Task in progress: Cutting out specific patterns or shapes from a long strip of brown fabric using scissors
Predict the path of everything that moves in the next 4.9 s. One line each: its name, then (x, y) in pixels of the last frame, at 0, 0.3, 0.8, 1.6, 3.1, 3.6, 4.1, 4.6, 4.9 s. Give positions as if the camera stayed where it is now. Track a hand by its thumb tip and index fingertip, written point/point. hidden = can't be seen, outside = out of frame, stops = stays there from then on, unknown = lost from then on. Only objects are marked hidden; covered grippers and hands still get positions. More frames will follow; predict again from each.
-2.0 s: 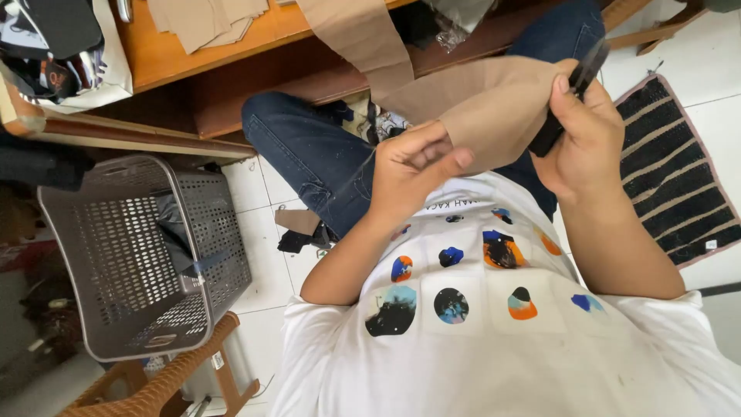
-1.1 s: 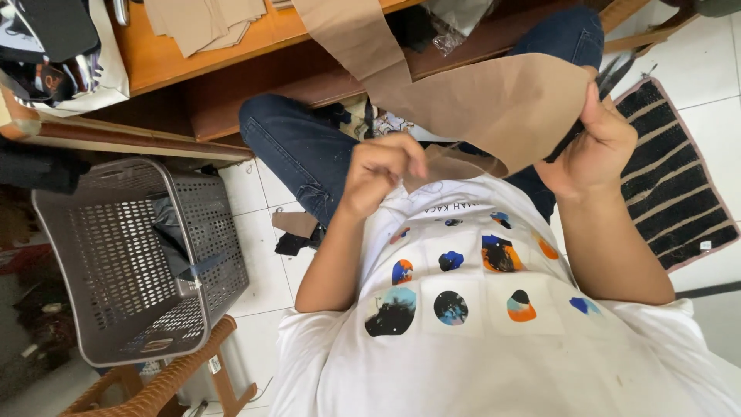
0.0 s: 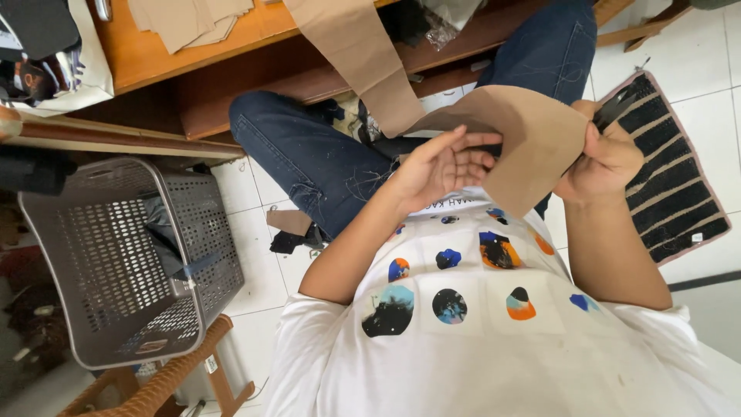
long brown fabric strip: (515, 125) (502, 126) (500, 118) (517, 105) (499, 130) (445, 116) (447, 122) (458, 121) (458, 122)
black thread snips: (608, 115) (615, 113) (629, 105) (648, 89) (614, 153) (540, 217) (497, 205) (488, 201) (488, 201)
left hand: (462, 128)/(499, 139) (473, 189)/(471, 195) (482, 217)/(487, 207) (447, 187)/(448, 185) (443, 173)/(442, 180) (458, 194)/(463, 204) (463, 207)/(458, 214) stops
right hand: (590, 131)/(585, 148) (595, 128)/(585, 145) (614, 116)/(599, 129) (635, 100)/(614, 93) (593, 160)/(585, 172) (550, 193)/(508, 229) (498, 184)/(498, 227) (488, 182)/(499, 225) (485, 179)/(500, 223)

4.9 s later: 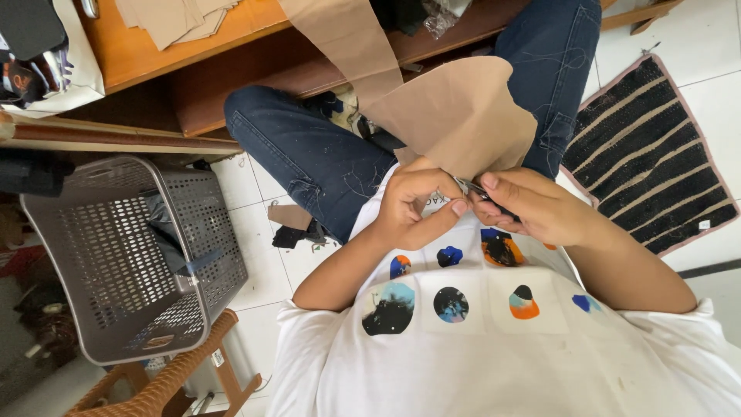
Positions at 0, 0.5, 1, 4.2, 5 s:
long brown fabric strip: (454, 116) (458, 117) (456, 118) (481, 127) (432, 98)
black thread snips: (486, 197) (485, 196) (565, 165) hidden (534, 182)
left hand: (464, 203)/(459, 213) (463, 204)/(455, 214) (451, 204)/(449, 214) (413, 91)/(425, 92) (434, 135)/(428, 111)
right hand: (483, 174)/(499, 219) (479, 175)/(498, 218) (601, 179)/(548, 182) (574, 45)/(587, 53) (495, 181)/(516, 144)

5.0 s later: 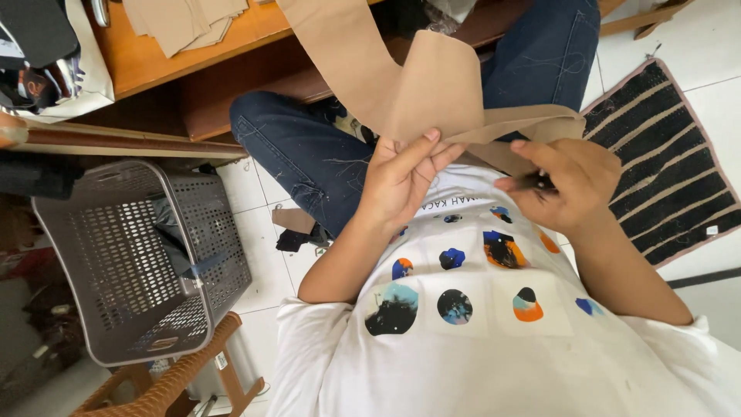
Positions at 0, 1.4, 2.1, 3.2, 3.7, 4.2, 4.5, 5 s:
long brown fabric strip: (434, 98) (435, 113) (416, 121) (428, 119) (414, 120) (404, 124) stops
black thread snips: (535, 182) (530, 165) (510, 176) (540, 166) (562, 168) (473, 60) (440, 50) (439, 52)
left hand: (436, 135)/(430, 112) (461, 151)/(453, 151) (398, 117)/(391, 122) (323, 113)/(357, 108) (314, 90)/(398, 42) (376, 113)/(383, 103) stops
right hand: (497, 181)/(517, 144) (489, 167)/(514, 152) (503, 162)/(501, 165) (521, 151)/(526, 156) (537, 183)/(526, 163) (448, 69)/(438, 79) (413, 68)/(416, 72) (414, 70)/(416, 71)

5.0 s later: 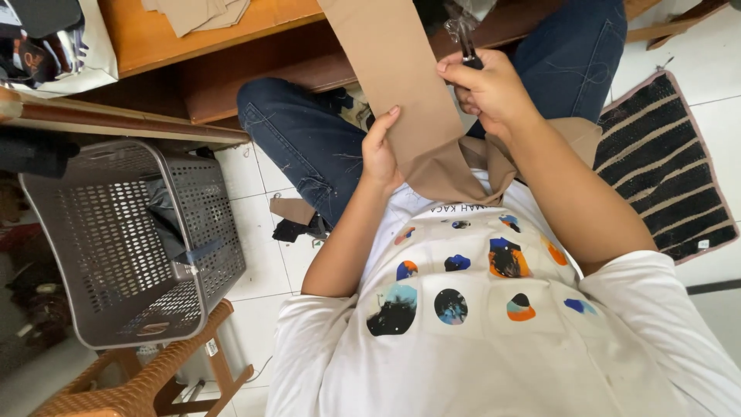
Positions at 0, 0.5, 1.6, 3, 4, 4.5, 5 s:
black thread snips: (468, 51) (470, 54) (476, 64) (457, 111) stops
left hand: (397, 110)/(407, 100) (413, 122)/(410, 103) (414, 119)/(414, 103) (430, 116)/(418, 102) stops
right hand: (440, 68)/(441, 69) (445, 62)/(448, 74) (450, 72)/(449, 79) (458, 90)/(445, 112) (454, 87)/(446, 111) (454, 88)/(444, 112) (456, 87)/(449, 116)

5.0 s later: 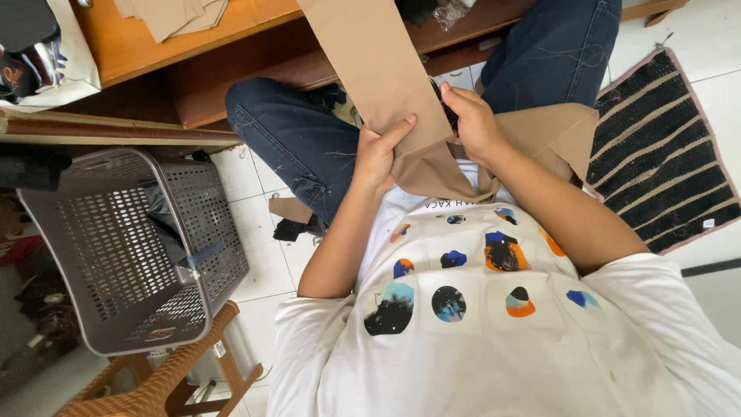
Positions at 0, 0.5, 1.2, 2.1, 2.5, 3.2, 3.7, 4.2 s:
long brown fabric strip: (417, 133) (417, 133) (418, 134) (422, 139) (420, 140) (434, 121) stops
black thread snips: (447, 107) (446, 107) (478, 115) (492, 109) (544, 84) (505, 110) (495, 109) (500, 105)
left hand: (416, 113)/(404, 98) (416, 113)/(405, 98) (403, 110)/(400, 98) (390, 148)/(412, 118) (379, 144)/(431, 108) (392, 125)/(393, 117) (362, 112)/(369, 106) (365, 114)/(368, 108)
right hand: (443, 80)/(438, 110) (440, 79)/(440, 108) (454, 122)/(455, 123) (465, 120)/(465, 117) (523, 81)/(505, 83) (471, 116)/(474, 118) (463, 115)/(467, 118) (469, 113)/(472, 116)

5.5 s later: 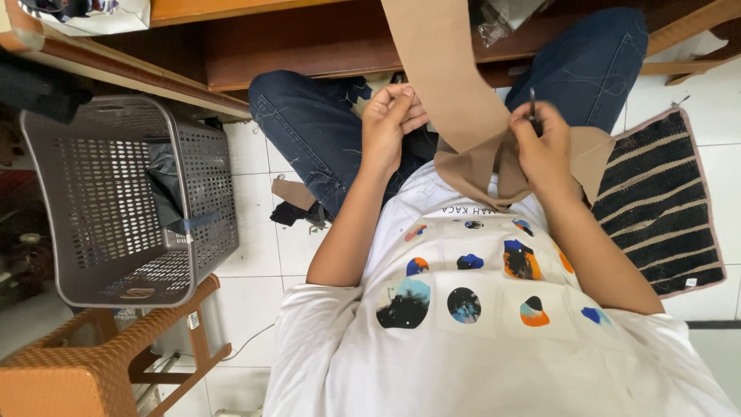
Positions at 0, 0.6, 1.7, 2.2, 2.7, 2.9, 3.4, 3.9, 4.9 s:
long brown fabric strip: (475, 125) (446, 158) (446, 160) (447, 160) (444, 162) (448, 162) (448, 171) stops
black thread snips: (534, 114) (438, 108) (435, 110) (431, 109) (460, 120) (465, 129) (456, 139) (455, 139) (447, 130)
left hand: (409, 91)/(413, 87) (403, 97)/(404, 96) (405, 100)/(407, 102) (406, 100)/(411, 99) (419, 114)/(420, 107) (423, 126)/(424, 117) (423, 123)/(427, 121) stops
right hand: (518, 115)/(522, 109) (424, 91)/(428, 114) (423, 98)/(430, 118) (420, 101)/(427, 115) (457, 102)/(455, 128) (461, 111)/(458, 137) (447, 122)/(449, 146) (448, 122)/(450, 144) (437, 118)/(442, 138)

